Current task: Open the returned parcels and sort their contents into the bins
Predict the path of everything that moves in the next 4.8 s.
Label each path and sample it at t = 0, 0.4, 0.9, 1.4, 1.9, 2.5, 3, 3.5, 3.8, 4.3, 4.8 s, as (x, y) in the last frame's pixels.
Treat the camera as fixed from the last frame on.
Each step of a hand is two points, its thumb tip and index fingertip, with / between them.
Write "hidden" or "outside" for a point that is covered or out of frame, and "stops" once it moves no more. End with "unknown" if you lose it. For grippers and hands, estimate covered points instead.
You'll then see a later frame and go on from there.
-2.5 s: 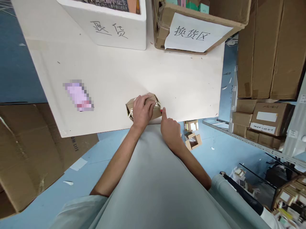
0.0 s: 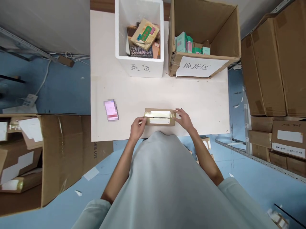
white plastic padding: hidden (160, 117) (160, 117) (160, 117) (160, 117) (160, 117) (162, 119) (162, 119) (161, 118) (159, 79) (156, 92)
left hand: (146, 118)/(145, 121) (146, 124)/(147, 127) (149, 132)/(146, 122) (150, 129)/(147, 119) (152, 127)/(154, 122) (148, 128)/(146, 113) (158, 124)/(160, 114) (157, 120)/(159, 121) (157, 121)/(159, 120) (155, 82)/(158, 81) (151, 95)/(155, 90)
right hand: (174, 117)/(172, 111) (172, 118)/(170, 111) (174, 108)/(172, 109) (174, 107)/(172, 106) (172, 124)/(173, 119) (174, 127)/(174, 118) (166, 123)/(164, 114) (164, 120)/(163, 120) (164, 120)/(162, 119) (164, 83)/(161, 81) (162, 93)/(160, 89)

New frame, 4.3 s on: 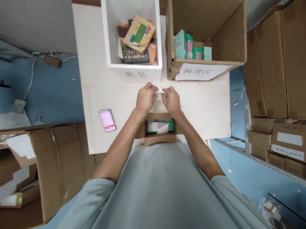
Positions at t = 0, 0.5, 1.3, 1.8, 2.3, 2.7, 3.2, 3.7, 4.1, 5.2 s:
white plastic padding: (160, 93) (156, 101) stops
green product box: (160, 127) (160, 127) (163, 128) (164, 127) (164, 128) (162, 128) (157, 129) (162, 135) (180, 130) (205, 127)
left hand: (154, 93)/(158, 91) (150, 104)/(153, 97) (156, 129)/(160, 126) (156, 130)/(160, 125) (155, 132)/(158, 125) (154, 132)/(157, 126) (150, 133)/(161, 125) (164, 141)/(164, 121) (183, 132)/(179, 119) (180, 129)/(186, 130)
right hand: (164, 93)/(160, 90) (161, 101)/(159, 96) (167, 130)/(163, 129) (170, 132)/(167, 131) (177, 128)/(175, 125) (167, 131)/(166, 121) (159, 132)/(157, 124) (158, 140)/(163, 130) (178, 132)/(177, 124) (219, 117)/(217, 102)

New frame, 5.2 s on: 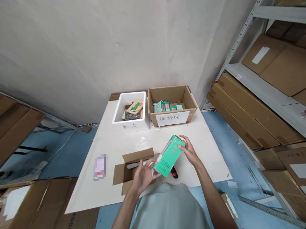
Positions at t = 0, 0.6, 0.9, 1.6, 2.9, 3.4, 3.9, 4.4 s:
green product box: (169, 156) (164, 161) (170, 165) (174, 169) (174, 173) (182, 161) (181, 156) (181, 156)
pink bottle: hidden hidden hidden hidden (163, 153) (156, 141) (167, 148) (174, 151)
left hand: (145, 159)/(155, 162) (172, 168)/(162, 152) (170, 168)/(162, 151) (164, 147)/(166, 150) (161, 160)/(163, 156) (150, 131)/(149, 129) (164, 137)/(160, 134) (161, 138)/(162, 133)
right hand: (178, 145)/(179, 134) (164, 164)/(168, 151) (168, 168)/(168, 158) (173, 173)/(172, 158) (176, 178)/(171, 163) (182, 166)/(188, 152) (168, 162)/(177, 145) (177, 164)/(173, 160)

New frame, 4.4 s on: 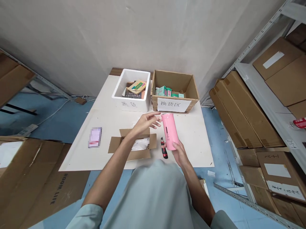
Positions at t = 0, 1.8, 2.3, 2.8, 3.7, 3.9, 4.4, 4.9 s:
green product box: (176, 137) (176, 137) (176, 137) (176, 137) (173, 140) (175, 144) (173, 145) (166, 145)
pink bottle: (170, 132) (167, 138) (171, 137) (173, 139) (158, 132) (158, 129) (163, 128) (165, 133)
left hand: (162, 116)/(162, 114) (164, 125)/(161, 121) (164, 122)/(165, 120) (166, 126)/(167, 119) (154, 125)/(150, 121) (154, 121)/(150, 117) (162, 123)/(157, 117) (168, 130)/(164, 125)
right hand: (172, 142)/(168, 140) (169, 147)/(170, 136) (172, 145)/(174, 136) (179, 143)/(169, 144) (173, 147)/(178, 140) (174, 150)/(178, 141) (172, 152)/(175, 142) (165, 149)/(172, 134)

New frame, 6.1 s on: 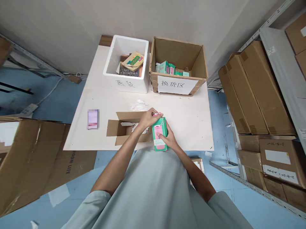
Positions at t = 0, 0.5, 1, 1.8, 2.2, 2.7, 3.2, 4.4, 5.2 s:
white plastic padding: (139, 105) (139, 105) (139, 105) (139, 105) (139, 105) (139, 105) (139, 105) (137, 111) (134, 128)
green product box: (160, 134) (167, 126) (168, 115) (171, 70) (170, 63) (183, 74) stops
left hand: (163, 115)/(158, 116) (161, 116)/(159, 110) (168, 116)/(163, 112) (171, 66)/(166, 63) (169, 63)/(171, 53) (131, 98)/(132, 95) (103, 119)/(105, 117) (135, 113)/(138, 109) (126, 132)/(132, 126)
right hand: (156, 133)/(164, 119) (167, 121)/(165, 118) (172, 107)/(168, 105) (174, 68)/(176, 64) (172, 61)/(171, 56) (163, 99)/(161, 97) (152, 116)/(153, 115) (140, 114)/(137, 110) (139, 133)/(135, 125)

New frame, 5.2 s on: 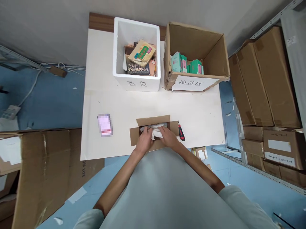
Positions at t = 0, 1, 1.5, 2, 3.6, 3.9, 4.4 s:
small brown cardboard parcel: (154, 132) (156, 136) (208, 165) (240, 215) hidden hidden hidden
white plastic padding: (156, 132) (158, 135) (208, 165) (237, 212) hidden hidden hidden
taped parcel with white label: hidden hidden hidden hidden (14, 158) (14, 158) (8, 161)
left hand: (150, 138)/(153, 130) (143, 140)/(142, 134) (198, 165)/(190, 152) (235, 206)/(229, 190) outside outside outside/(9, 175)
right hand: (162, 137)/(156, 129) (179, 136)/(172, 131) (231, 187)/(220, 170) unknown

